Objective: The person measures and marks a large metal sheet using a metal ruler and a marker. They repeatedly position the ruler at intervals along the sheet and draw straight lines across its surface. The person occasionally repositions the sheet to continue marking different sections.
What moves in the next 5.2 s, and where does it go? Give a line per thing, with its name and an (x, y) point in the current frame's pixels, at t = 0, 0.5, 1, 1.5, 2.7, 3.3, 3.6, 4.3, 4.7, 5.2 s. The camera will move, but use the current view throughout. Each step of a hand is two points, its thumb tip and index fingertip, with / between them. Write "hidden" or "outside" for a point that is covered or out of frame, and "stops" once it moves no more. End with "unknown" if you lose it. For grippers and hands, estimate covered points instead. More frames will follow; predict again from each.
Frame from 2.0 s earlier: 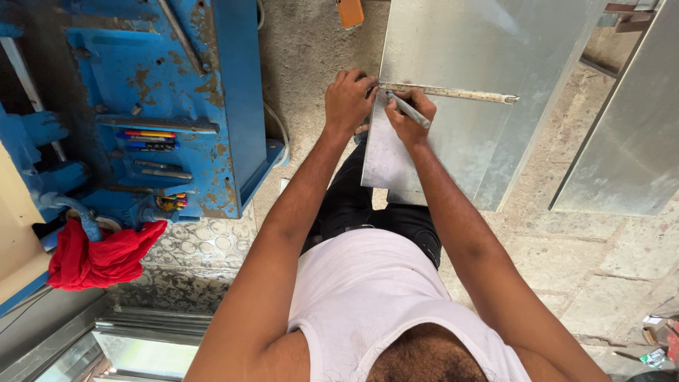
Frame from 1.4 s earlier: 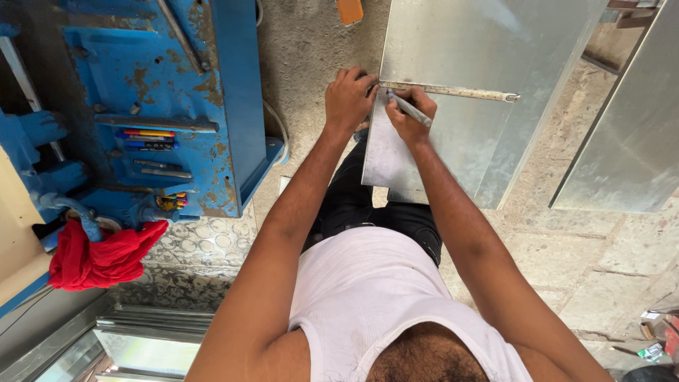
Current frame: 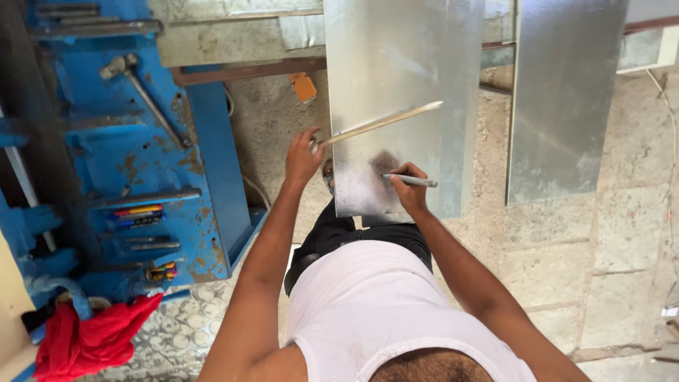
tape measure: (371, 125) (320, 194) (375, 210) (464, 197) (465, 191) (480, 194) (476, 188) (313, 190) (338, 163) (360, 162)
grey marker: (411, 179) (451, 196) (547, 209) (568, 175) (550, 156) (551, 156) (547, 156) (441, 176) (413, 169) (416, 154)
plain metal sheet: (387, 106) (406, 105) (438, 90) (465, 71) (465, 71) (465, 71) (465, 71) hidden hidden hidden
plain metal sheet: (562, 101) (562, 101) (562, 101) (518, 119) (525, 101) (518, 80) (525, 57) (379, 43) (379, 111) (370, 109)
left hand: (323, 145)/(317, 131) (326, 191)/(322, 173) (385, 220)/(372, 207) (474, 198)/(469, 187) (475, 180)/(459, 169) (490, 182)/(479, 179) (490, 177)/(474, 167) (330, 188)/(311, 173) (348, 190)/(347, 147) (351, 175)/(347, 160)
right hand: (392, 176)/(393, 176) (445, 180)/(444, 170) (546, 197)/(550, 191) (570, 170)/(571, 164) (541, 150)/(564, 141) (543, 150)/(551, 144) (542, 146)/(549, 138) (432, 181)/(433, 169) (394, 170)/(400, 163) (396, 163)/(404, 154)

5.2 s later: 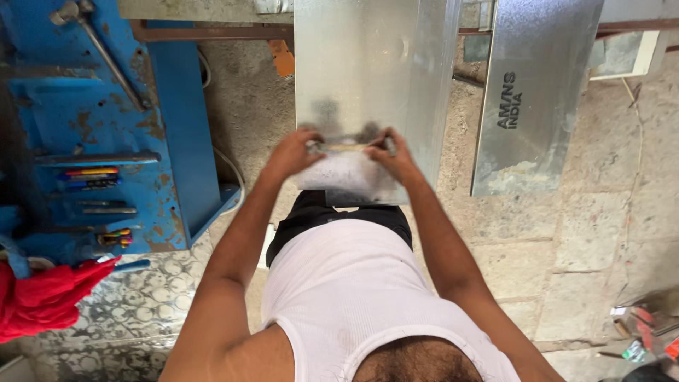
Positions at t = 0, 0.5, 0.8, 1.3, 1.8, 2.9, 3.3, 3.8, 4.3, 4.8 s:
tape measure: (334, 146) (346, 106) (346, 99) (349, 96) (345, 90) (343, 92) (345, 92) (345, 91) (346, 89) (305, 95)
grey marker: (388, 144) (423, 113) (422, 110) (423, 109) (325, 114) (321, 107) (322, 106) (325, 107) (363, 125) (405, 163)
left hand: (325, 159)/(322, 144) (281, 105)/(276, 102) (288, 100)/(283, 93) (295, 97)/(289, 90) (292, 94)/(286, 88) (292, 95)/(286, 91) (293, 96)/(285, 91) (293, 96)/(286, 90) (294, 92)/(288, 88) (290, 106)/(272, 73)
right hand: (368, 151)/(377, 143) (429, 104)/(429, 105) (421, 103)/(424, 104) (419, 99)/(425, 100) (309, 103)/(308, 98) (306, 100)/(309, 98) (307, 101)/(310, 98) (309, 104)/(311, 102) (344, 119)/(346, 122) (388, 152)/(388, 155)

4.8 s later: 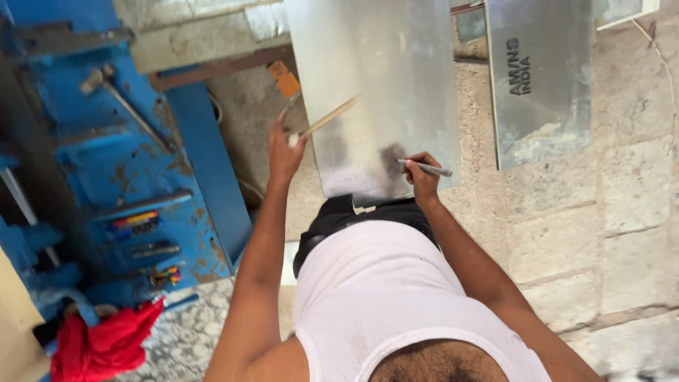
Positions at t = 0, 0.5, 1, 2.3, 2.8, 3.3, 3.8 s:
tape measure: (318, 123) (328, 194) (352, 194) (454, 173) (448, 176) (473, 178) (466, 187)
grey marker: (428, 168) (470, 170) (563, 154) (550, 131) (545, 134) (573, 132) (563, 142)
plain metal sheet: (355, 95) (375, 89) (388, 74) (380, 66) stops
metal sheet printed AM/NS INDIA: (541, 80) (541, 80) (529, 99) (495, 93) (496, 89) (532, 89) (533, 73)
left hand: (307, 137)/(284, 111) (337, 202)/(322, 186) (363, 204)/(344, 185) (466, 165)/(455, 164) (458, 168)/(446, 164) (488, 175)/(474, 154) (479, 195)/(474, 171)
right hand: (408, 160)/(409, 163) (466, 154)/(462, 146) (559, 142)/(572, 137) (546, 126)/(548, 126) (534, 129)/(542, 132) (570, 120)/(576, 124) (559, 130)/(564, 134)

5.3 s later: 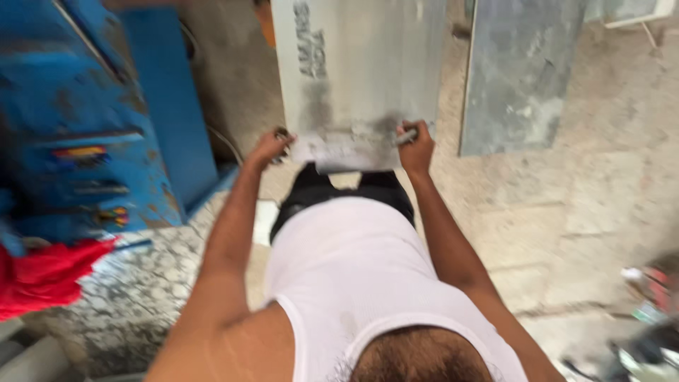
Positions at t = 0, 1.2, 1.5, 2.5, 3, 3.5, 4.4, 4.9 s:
tape measure: (281, 143) (347, 81) (353, 67) (351, 62) (343, 59) (343, 58) (344, 61) (342, 53)
grey marker: (406, 136) (421, 91) (427, 73) (429, 66) (334, 82) (319, 79) (320, 80) (319, 74)
metal sheet printed AM/NS INDIA: (345, 85) (337, 54) stops
left hand: (296, 138)/(289, 136) (293, 89)/(292, 80) (296, 66)/(292, 63) (292, 67)/(288, 63) stops
right hand: (401, 132)/(409, 133) (403, 83)/(420, 82) (425, 65)/(431, 66) (421, 55)/(433, 59) (313, 73)/(314, 70) (304, 74)/(305, 69) stops

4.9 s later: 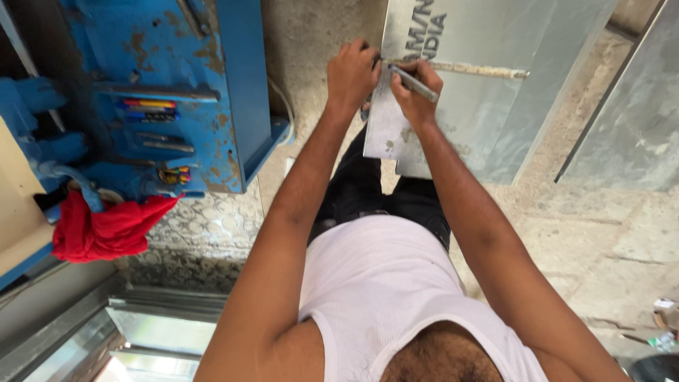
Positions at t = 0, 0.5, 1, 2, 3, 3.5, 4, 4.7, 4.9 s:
tape measure: (451, 68) (452, 75) (465, 64) (365, 129) (425, 148) (513, 158) (502, 172) (508, 204) (432, 176)
grey marker: (414, 83) (436, 107) (469, 161) (551, 167) (660, 197) (644, 178) (646, 181) (637, 188) (573, 163)
metal sheet printed AM/NS INDIA: (451, 85) (451, 85) (451, 85) outside (533, 34) stops
mottled metal sheet with pen scribble: (634, 111) (634, 111) (634, 111) (634, 111) (619, 82) (607, 78) (604, 94) (607, 86) (535, 57)
left hand: (379, 66)/(376, 59) (382, 68)/(380, 61) (385, 66)/(383, 61) (375, 131)/(365, 127) (430, 154)/(436, 140) (528, 166)/(519, 153) (519, 170)/(515, 155) (534, 211)/(524, 185) (459, 179)/(440, 149)
right hand: (398, 77)/(402, 74) (412, 101)/(414, 99) (448, 153)/(449, 153) (554, 150)/(550, 136) (656, 181)/outside (641, 172)/(644, 168) (641, 169)/(651, 174) (628, 172)/(632, 174) (566, 151)/(573, 153)

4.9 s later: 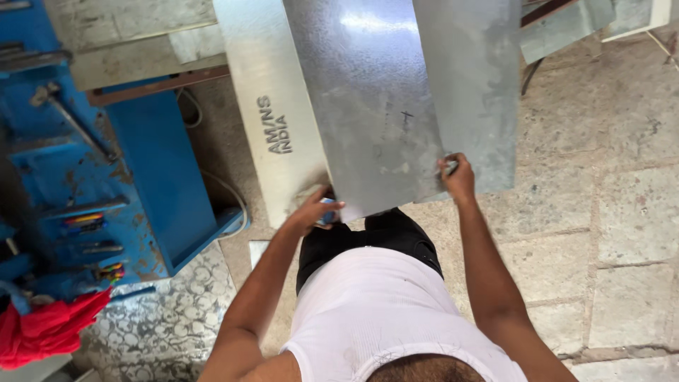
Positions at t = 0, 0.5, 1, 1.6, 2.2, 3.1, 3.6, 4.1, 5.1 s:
tape measure: (328, 211) (253, 211) (303, 184) (304, 139) (316, 111) (315, 104) (329, 104) (329, 100) (324, 97)
grey marker: (451, 168) (372, 188) (336, 187) (393, 140) (395, 107) (341, 119) (393, 107) (402, 93) (402, 90)
mottled metal sheet with pen scribble: (369, 106) (296, 119) (294, 109) stops
left hand: (343, 206)/(333, 190) (271, 196)/(265, 193) (306, 194)/(303, 159) (251, 147)/(250, 142) (259, 121)/(257, 116) (272, 113)/(270, 110) (279, 109)/(276, 108) (278, 112)/(273, 108) (271, 107)/(263, 102)
right hand: (439, 160)/(448, 160) (358, 185)/(366, 180) (317, 186)/(321, 175) (373, 133)/(383, 133) (390, 100)/(393, 101) (336, 107)/(343, 100) (391, 94)/(394, 93) (412, 85)/(404, 87) (394, 83)/(403, 83)

